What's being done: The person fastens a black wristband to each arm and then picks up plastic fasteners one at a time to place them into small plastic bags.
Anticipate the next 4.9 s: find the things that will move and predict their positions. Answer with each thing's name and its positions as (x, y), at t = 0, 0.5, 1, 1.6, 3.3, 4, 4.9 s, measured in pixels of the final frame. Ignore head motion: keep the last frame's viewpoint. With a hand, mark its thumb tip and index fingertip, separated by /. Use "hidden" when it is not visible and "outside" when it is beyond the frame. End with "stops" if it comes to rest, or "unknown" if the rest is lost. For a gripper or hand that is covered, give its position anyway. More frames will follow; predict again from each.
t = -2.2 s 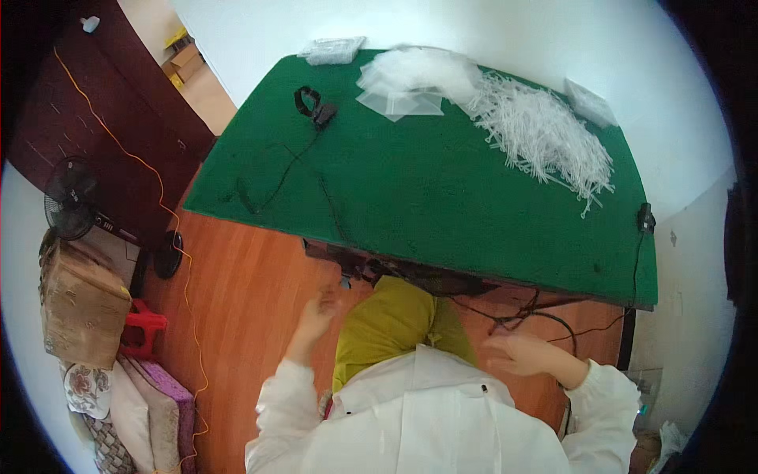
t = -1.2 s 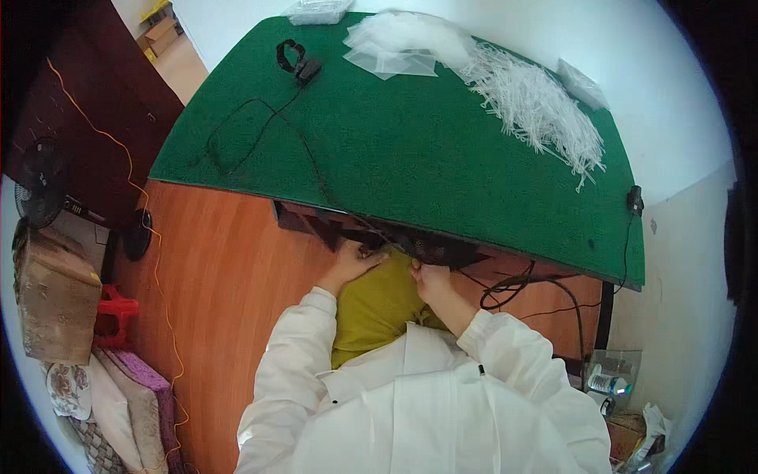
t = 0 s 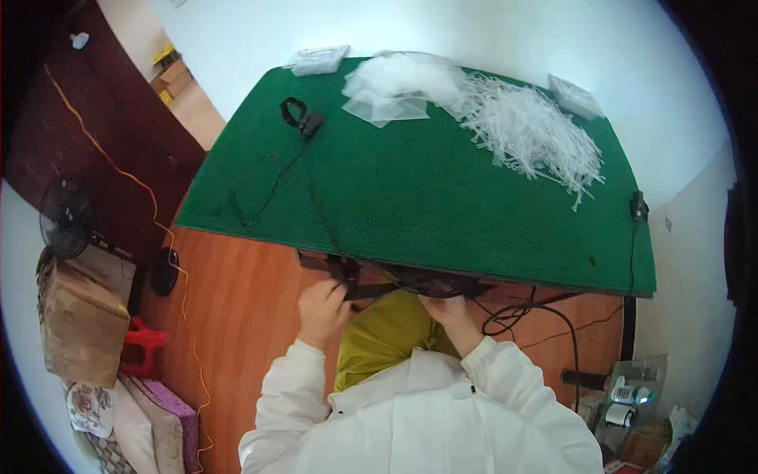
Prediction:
black fabric bag: (403, 281) (406, 295) (408, 299) (394, 295) hidden hidden hidden
wooden table drawer: (409, 283) (418, 304) (407, 312) (406, 314) hidden hidden hidden
thick black cable: (565, 320) (565, 320) (565, 320) (565, 320) (565, 320) (553, 370) (558, 364)
left hand: (343, 301)/(344, 287) (337, 293)/(353, 285) (357, 316)/(363, 285) (311, 267)/(310, 261) (334, 278)/(334, 259) (299, 264)/(304, 259) (347, 277)/(347, 267)
right hand: (444, 267)/(433, 261) (437, 311)/(426, 306) (429, 340)/(424, 329) unknown

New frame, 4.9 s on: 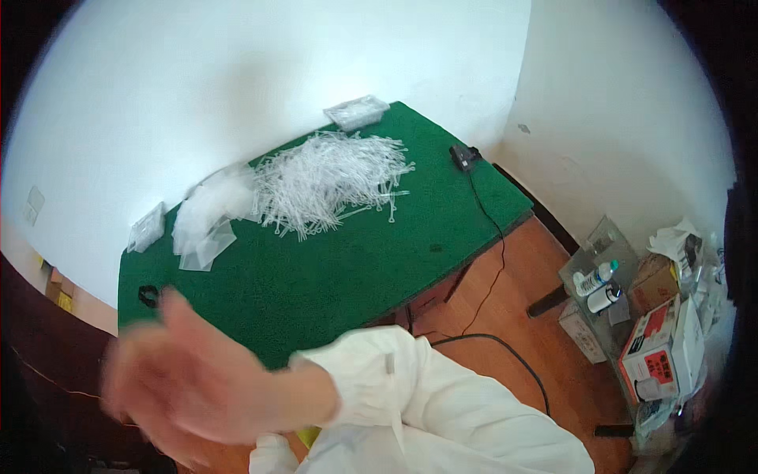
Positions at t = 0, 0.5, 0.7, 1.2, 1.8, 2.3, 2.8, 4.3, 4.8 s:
black wristband with camera: (464, 156) (464, 156) (464, 156) (464, 156) (464, 156) (464, 156) (467, 147) (305, 250) (278, 261)
thick black cable: (486, 338) (486, 338) (486, 338) (412, 362) stops
left hand: (268, 390)/(263, 382) (254, 389)/(253, 386) (253, 391)/(254, 389) (246, 386)/(241, 376) (230, 384)/(220, 378) (249, 401)/(251, 397) (206, 388)/(205, 383) (328, 289)/(330, 282) (394, 324)/(394, 330)
right hand: (179, 284)/(117, 397) (383, 338)/(375, 325) (421, 410)/(402, 393) (454, 383)/(445, 382) (469, 396)/(467, 397) (472, 253)/(472, 250) (460, 157)/(473, 149) (321, 220)/(314, 222) (294, 231)/(290, 229)

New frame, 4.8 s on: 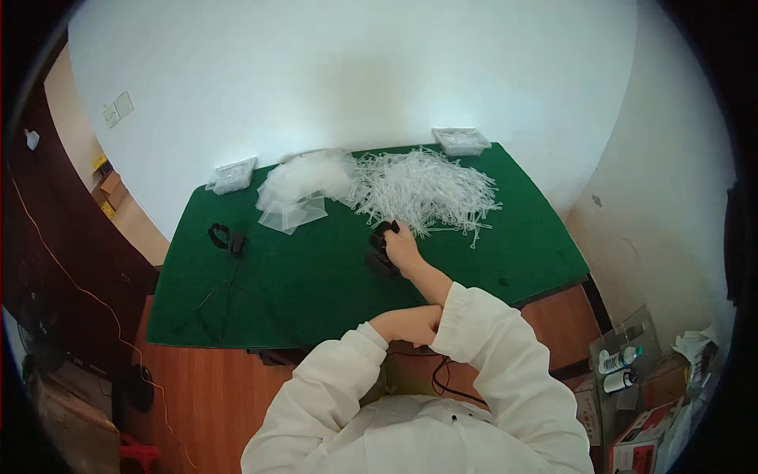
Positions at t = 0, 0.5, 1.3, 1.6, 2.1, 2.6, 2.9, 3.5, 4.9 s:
black wristband with camera: (381, 248) (401, 247) (401, 247) (401, 247) (402, 236) (417, 246) (414, 241) (411, 269) (451, 335)
left hand: (454, 335)/(451, 341) (409, 264)/(414, 279) (500, 334)/(496, 330) (506, 403)/(498, 400) (423, 259)/(415, 251) (418, 257)/(408, 240) (412, 254)/(403, 239) (405, 289)/(395, 272) (446, 355)/(438, 333)
right hand: (385, 229)/(381, 226) (420, 242)/(426, 237) (485, 193)/(485, 202) (519, 192)/(518, 203) (436, 252)/(442, 255) (424, 245)/(425, 246) (417, 250)/(415, 251) (422, 239)/(409, 234) (394, 233)/(390, 239)

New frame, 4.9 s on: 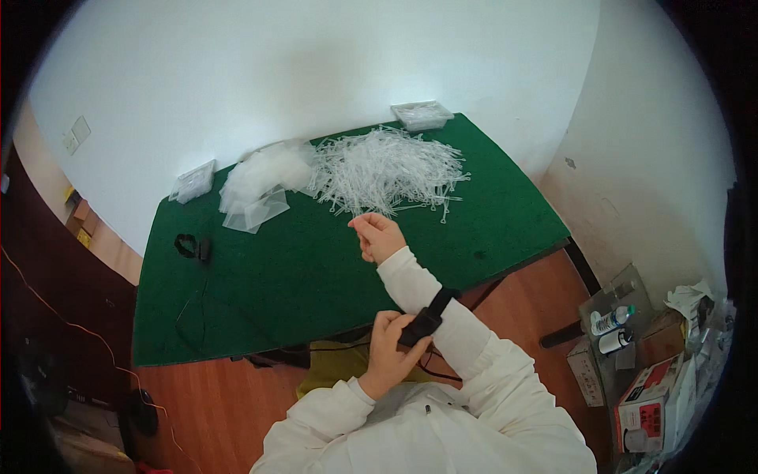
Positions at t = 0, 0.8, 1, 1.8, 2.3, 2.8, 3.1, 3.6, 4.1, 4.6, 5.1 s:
black wristband with camera: (426, 320) (429, 304) (426, 301) (429, 323) (426, 342) (419, 348) (430, 332) (431, 303) (425, 315) (419, 332) (390, 378)
black wristband with camera: (194, 248) (194, 248) (194, 248) (194, 248) (194, 248) (194, 248) (194, 248) (194, 248) (194, 248) (232, 252) (280, 313)
left hand: (427, 338)/(414, 317) (435, 322)/(436, 318) (434, 318)/(431, 317) (404, 294)/(412, 288) (421, 312)/(427, 295) (428, 317)/(444, 299) (441, 301)/(448, 276) (270, 267)/(271, 254) (188, 257)/(174, 247) (219, 246)/(222, 239) (255, 283)/(259, 284)
right hand: (355, 217)/(352, 225) (385, 210)/(387, 210) (373, 224)/(375, 220) (380, 214)/(375, 219) (389, 195)/(375, 207) (396, 186)/(372, 197) (419, 172)/(397, 181) (392, 205)/(389, 209) (367, 244)/(372, 244) (345, 264)/(346, 248) (305, 333)/(287, 291)

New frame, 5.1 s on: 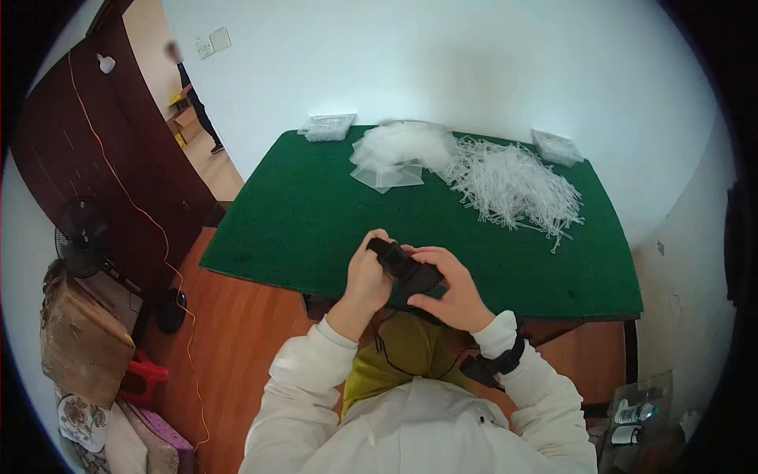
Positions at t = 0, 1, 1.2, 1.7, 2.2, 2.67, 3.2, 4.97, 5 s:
black wristband with camera: (490, 365) (493, 361) (475, 365) (458, 342) (469, 335) (437, 367) (441, 419) (467, 353) (467, 353)
black wristband with camera: (406, 271) (401, 241) (372, 208) (360, 202) (389, 225) (334, 190) (287, 202) (356, 269) (352, 273)
left hand: (380, 237)/(386, 239) (410, 249)/(415, 230) (379, 204)/(384, 200) (355, 194)/(360, 202) (397, 226)/(400, 237) (342, 191)/(335, 202) (296, 193)/(300, 205) (376, 276)/(381, 259) (375, 277)/(380, 260)
right hand: (414, 300)/(418, 255) (424, 262)/(429, 250) (400, 271)/(403, 261) (371, 275)/(368, 278) (397, 243)/(397, 253) (326, 290)/(336, 265) (302, 389)/(300, 369) (385, 281)/(382, 268) (385, 283)/(381, 270)

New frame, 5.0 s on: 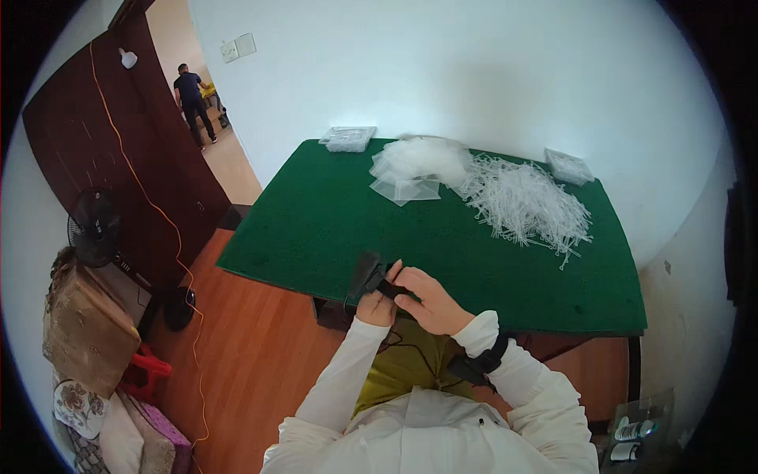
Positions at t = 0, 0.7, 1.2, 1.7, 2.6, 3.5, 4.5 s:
black wristband with camera: (478, 361) (483, 361) (486, 369) (478, 393) (466, 411) (475, 360) (469, 351)
black wristband with camera: (374, 278) (410, 295) (399, 299) (393, 314) (384, 346) (383, 308) (427, 297)
left hand: (395, 284)/(401, 268) (396, 299)/(400, 302) (392, 298)/(389, 269) (371, 275)/(374, 256) (433, 245)/(435, 227) (441, 203)/(445, 205) (448, 145)/(454, 147)
right hand: (405, 290)/(402, 278) (418, 301)/(406, 294) (410, 308)/(409, 294) (407, 320)/(412, 307) (395, 349)/(398, 337) (429, 263)/(430, 252) (409, 256)/(405, 241)

